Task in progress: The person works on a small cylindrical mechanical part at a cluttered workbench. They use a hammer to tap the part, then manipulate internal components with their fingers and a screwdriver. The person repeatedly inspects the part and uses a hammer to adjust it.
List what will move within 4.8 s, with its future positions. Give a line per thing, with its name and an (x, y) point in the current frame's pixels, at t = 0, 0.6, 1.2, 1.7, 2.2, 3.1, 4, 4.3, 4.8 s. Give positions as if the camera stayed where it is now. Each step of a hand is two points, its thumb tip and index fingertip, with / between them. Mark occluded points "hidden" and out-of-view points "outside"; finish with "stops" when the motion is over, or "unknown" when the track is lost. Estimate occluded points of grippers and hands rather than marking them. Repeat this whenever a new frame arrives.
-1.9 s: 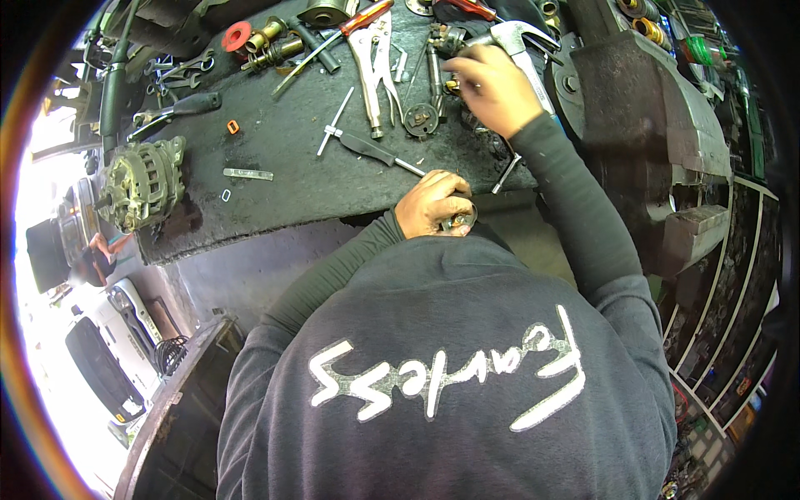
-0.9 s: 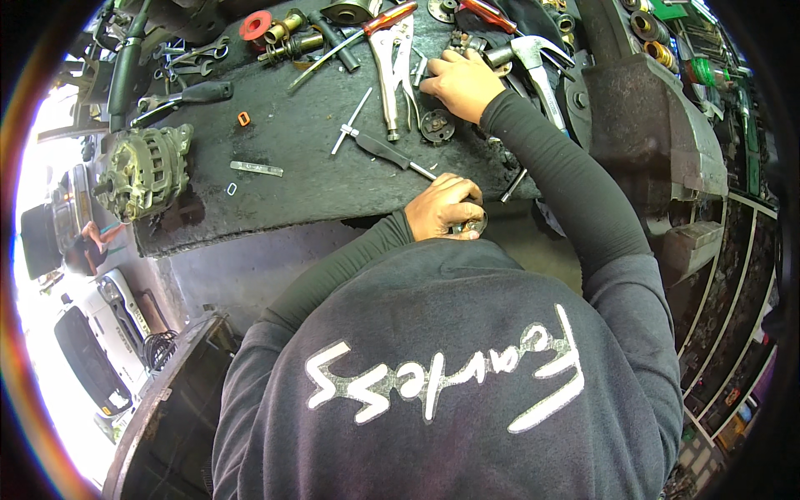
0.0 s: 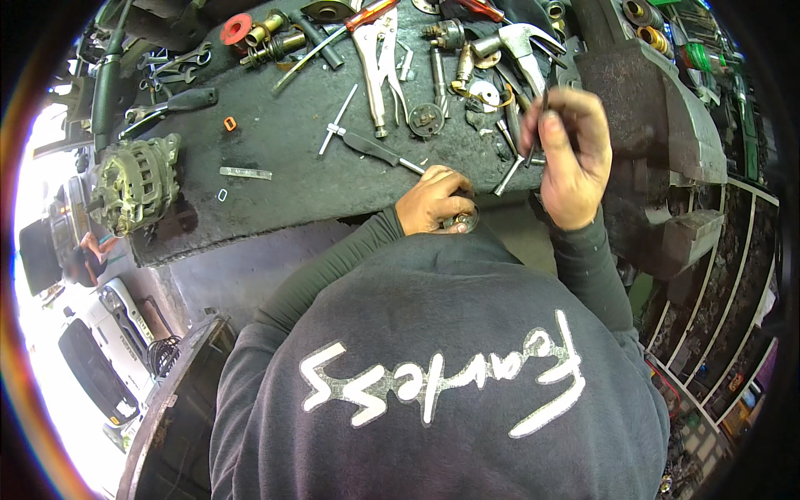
cylindrical metal starter solenoid: (460, 220) (459, 219) (460, 217) (460, 217) (458, 214) (453, 209) (444, 225) stops
thin metal needle file: (539, 125) (507, 237) (493, 231) (489, 228) (484, 227) (483, 220) (477, 233) stops
left hand: (467, 235)/(470, 211) (470, 239)/(471, 211) (469, 237)/(471, 212) (470, 236)/(470, 209) (468, 236)/(469, 210) (464, 229)/(468, 189) (459, 240)/(460, 207) stops
right hand: (539, 119)/(539, 99) (494, 238)/(496, 229) (488, 234)/(491, 228) (482, 228)/(492, 228) (479, 227)/(490, 227) (475, 221)/(484, 217) (468, 237)/(479, 231) stops

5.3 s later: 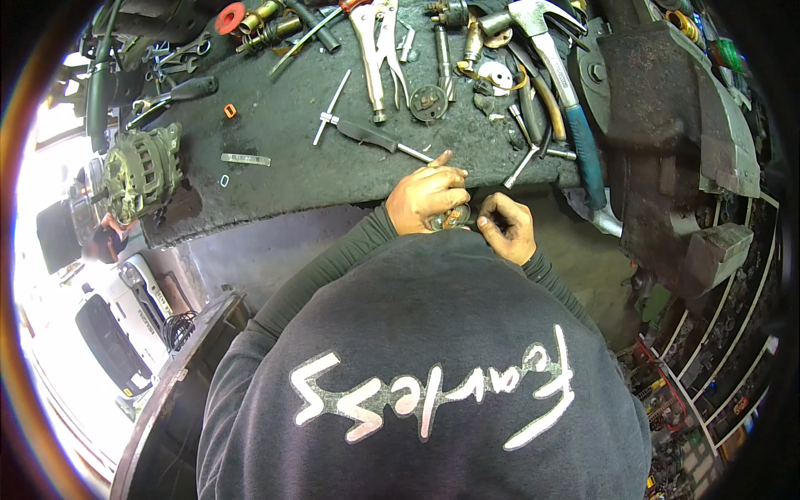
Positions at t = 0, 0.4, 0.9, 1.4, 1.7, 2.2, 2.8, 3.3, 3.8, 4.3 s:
cylindrical metal starter solenoid: (449, 217) (445, 219) (447, 212) (446, 212) (448, 212) (450, 202) stops
left hand: (463, 233)/(465, 200) (456, 230)/(458, 200) (461, 234)/(465, 196) (462, 231)/(462, 192) (460, 231)/(460, 190) (466, 212)/(456, 175) (467, 196)/(450, 173) stops
right hand: (479, 218)/(486, 219) (470, 204)/(473, 207) (478, 235)/(484, 234) (473, 234)/(479, 233) (470, 231)/(480, 233) (478, 220)/(480, 217) (480, 215)/(487, 216) (488, 213)/(495, 212) (486, 223)/(494, 224) (480, 220)/(488, 223)

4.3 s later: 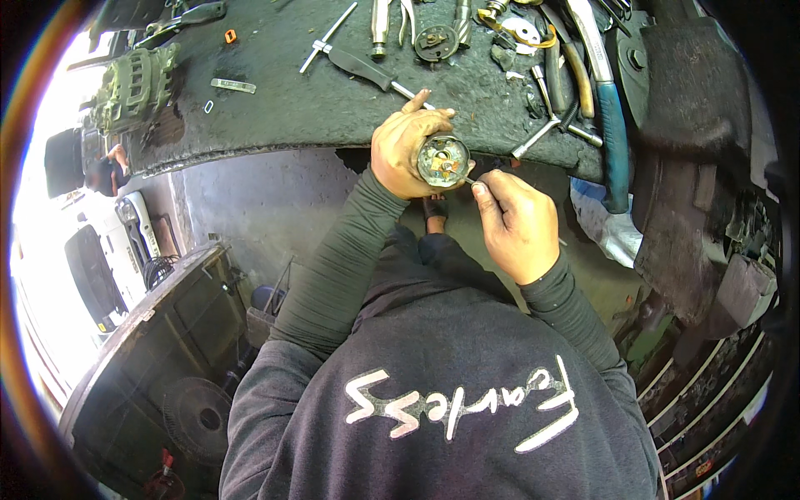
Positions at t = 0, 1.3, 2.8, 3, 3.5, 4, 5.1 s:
cylindrical metal starter solenoid: (442, 161) (441, 163) (435, 165) (433, 164) (431, 160) (436, 154) (495, 127)
thin metal needle file: (475, 184) (471, 186) (461, 190) (459, 189) (460, 182) (465, 178) (516, 151)
left hand: (466, 161)/(448, 129) (466, 163)/(448, 127) (461, 162)/(443, 128) (463, 163)/(443, 128) (464, 164)/(443, 127) (462, 157)/(445, 126) (500, 145)/(470, 109)
right hand: (476, 189)/(486, 195) (472, 189)/(482, 196) (458, 193)/(459, 204) (457, 193)/(460, 200) (460, 182)/(463, 193) (464, 176)/(467, 187) (507, 158)/(512, 173)

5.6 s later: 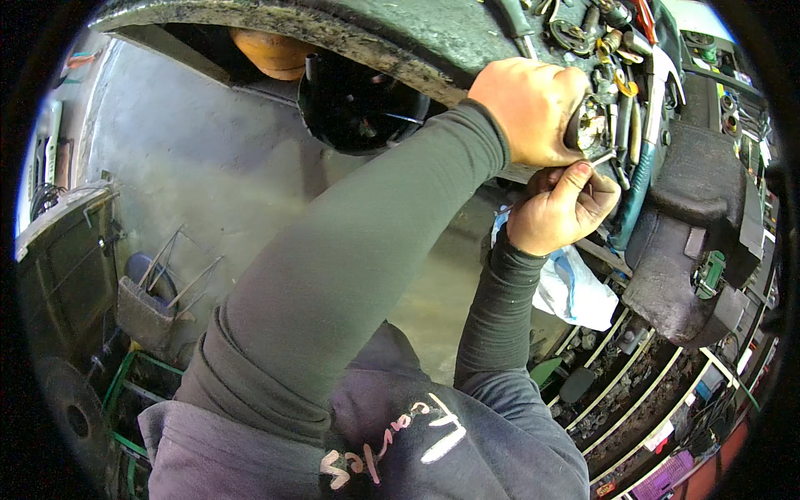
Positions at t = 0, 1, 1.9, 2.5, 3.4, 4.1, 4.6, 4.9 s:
cylindrical metal starter solenoid: (585, 124) (563, 128) (532, 145) (522, 146) hidden (564, 157) (520, 125) (523, 131)
thin metal needle file: (588, 159) (574, 149) outside hidden hidden hidden (601, 11) (601, 11)
orange hacksaw blade: hidden hidden hidden hidden hidden (388, 136) (560, 262) (656, 112)
left hand: (577, 151)/(575, 92) (552, 144)/(567, 95) (535, 168)/(549, 118) (523, 157)/(535, 117) (587, 172)/(582, 145) (565, 154)/(568, 118) (526, 137)/(539, 99) (531, 147)/(537, 101)
right hand: (580, 160)/(578, 176) (563, 160)/(562, 175) (597, 8)/outside (687, 111)/(689, 100) (358, 130)/(369, 121) (402, 185)/(402, 174) (481, 303)/(487, 300) (566, 169)/(578, 172)

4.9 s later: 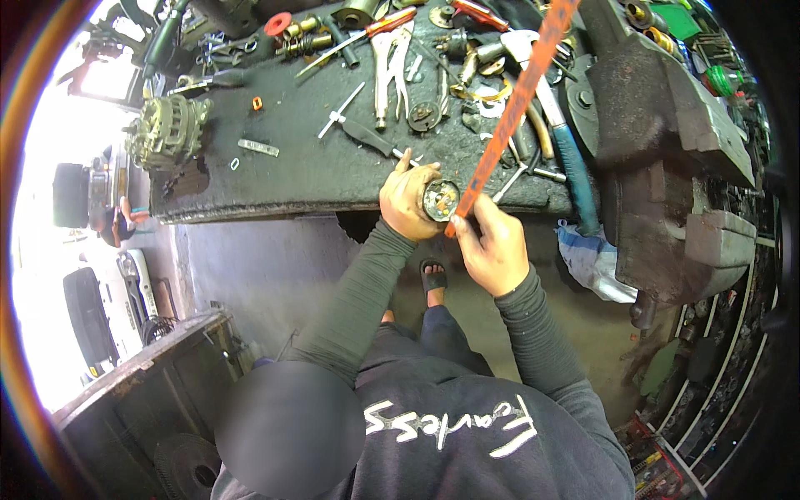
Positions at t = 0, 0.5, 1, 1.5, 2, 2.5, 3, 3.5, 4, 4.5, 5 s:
cylindrical metal starter solenoid: (441, 200) (457, 198) stops
orange hacksaw blade: (515, 110) (471, 106) (450, 112) (445, 110) (442, 111) (458, 111) (462, 120) (467, 120) (464, 123) (462, 120) (470, 119)
right hand: (458, 219)/(467, 216) (467, 198)/(479, 198) (469, 193)/(480, 192) (470, 190)/(483, 192) (474, 191)/(483, 190) (478, 168)/(483, 170) (476, 177)/(483, 182) (473, 191)/(481, 197) (475, 184)/(481, 189) (469, 180)/(477, 182) (476, 188)/(482, 190)

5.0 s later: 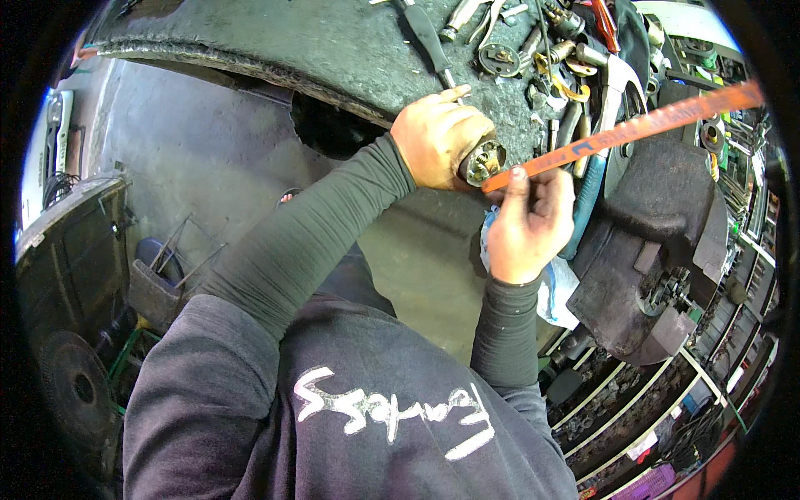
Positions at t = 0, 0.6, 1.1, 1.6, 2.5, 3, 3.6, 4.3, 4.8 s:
cylindrical metal starter solenoid: (482, 161) (480, 163) (461, 155) (449, 156) (525, 67) hidden hidden hidden hidden
orange hacksaw blade: (620, 134) (617, 126) (624, 155) (571, 131) (624, 12) stops
left hand: (480, 175)/(489, 133) (478, 172)/(488, 132) (466, 160)/(472, 129) (461, 157)/(462, 131) (541, 142)/(550, 80) unknown
right hand: (518, 168)/(523, 174) (516, 163)/(521, 168) (524, 193)/(529, 191) (530, 218)/(523, 213) (551, 196)/(560, 180) (650, 126)/(645, 97) (622, 92)/(613, 65) (603, 121)/(597, 92) (590, 123)/(582, 94)

